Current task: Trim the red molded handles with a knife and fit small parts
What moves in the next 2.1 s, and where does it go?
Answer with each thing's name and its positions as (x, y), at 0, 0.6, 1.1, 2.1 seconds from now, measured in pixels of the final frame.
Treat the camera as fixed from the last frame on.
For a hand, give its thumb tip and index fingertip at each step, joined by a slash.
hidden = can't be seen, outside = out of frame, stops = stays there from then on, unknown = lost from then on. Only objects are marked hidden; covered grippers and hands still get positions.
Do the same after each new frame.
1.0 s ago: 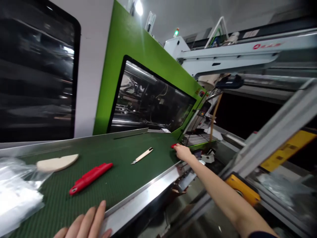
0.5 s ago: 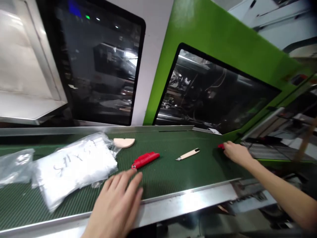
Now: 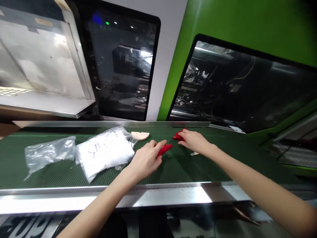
red molded handle: (163, 150) outside outside outside
red molded handle: (177, 138) (189, 148) stops
red molded handle: (181, 132) (181, 140) stops
left hand: (160, 156)/(166, 142) outside outside outside
right hand: (180, 142)/(181, 136) (126, 162)/(128, 158) (118, 155)/(122, 152) outside

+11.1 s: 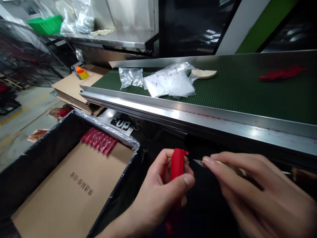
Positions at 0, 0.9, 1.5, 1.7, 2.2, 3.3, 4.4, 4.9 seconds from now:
red molded handle: (176, 185) (176, 186) (176, 194) (177, 195) (171, 202) (173, 207) (180, 192) (206, 164)
cream-handled trimming knife: (223, 166) (226, 170) (229, 171) (236, 164) (229, 174) (222, 177) (245, 191) (293, 219)
left hand: (196, 173)/(187, 163) (198, 183)/(191, 177) (189, 180)/(193, 173) (190, 191)/(200, 183) (174, 174)/(194, 186) (177, 173)/(207, 219) (178, 161)/(183, 164) (180, 157)/(184, 150)
right hand: (218, 191)/(205, 169) (224, 182)/(202, 164) (224, 184)/(202, 168) (223, 174)/(206, 156) (222, 183)/(202, 175) (224, 184)/(203, 173) (221, 187)/(215, 167) (240, 186)/(241, 175)

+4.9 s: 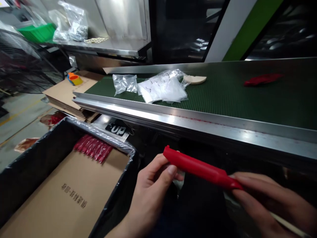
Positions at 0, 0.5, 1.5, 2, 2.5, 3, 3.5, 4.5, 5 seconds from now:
red molded handle: (201, 169) (198, 167) (251, 106) stops
red molded handle: (263, 80) (263, 80) (263, 80) (259, 54) (179, 179) (169, 203) (172, 204) (167, 195) (162, 181)
cream-handled trimming knife: (282, 221) (279, 197) (302, 75) (287, 58) (237, 112) (185, 169) (185, 170) (177, 202) (178, 209)
left hand: (174, 165)/(178, 157) (181, 160)/(180, 160) unknown
right hand: (234, 190)/(233, 179) (236, 180)/(231, 166) (269, 84)/(272, 83) (267, 66)/(259, 64) unknown

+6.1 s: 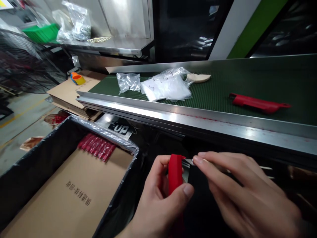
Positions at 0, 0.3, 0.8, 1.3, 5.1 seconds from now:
red molded handle: (176, 188) (188, 207) (174, 197) (181, 196) (195, 169)
cream-handled trimming knife: (218, 168) (233, 156) (196, 171) (228, 169) outside
left hand: (194, 183)/(182, 168) (208, 217)/(196, 195) (185, 190)/(191, 184) (194, 208)/(199, 194) (173, 152)/(172, 149)
right hand: (214, 176)/(195, 163) (221, 165)/(206, 151) (218, 188)/(197, 172) (216, 174)/(202, 158) (224, 188)/(218, 175)

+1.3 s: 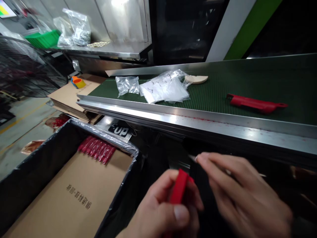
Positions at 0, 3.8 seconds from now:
red molded handle: (177, 198) (192, 171)
cream-handled trimming knife: (225, 171) outside
left hand: (190, 210)/(196, 196) (170, 154)/(170, 151)
right hand: (213, 176)/(199, 160) (222, 190)/(215, 177)

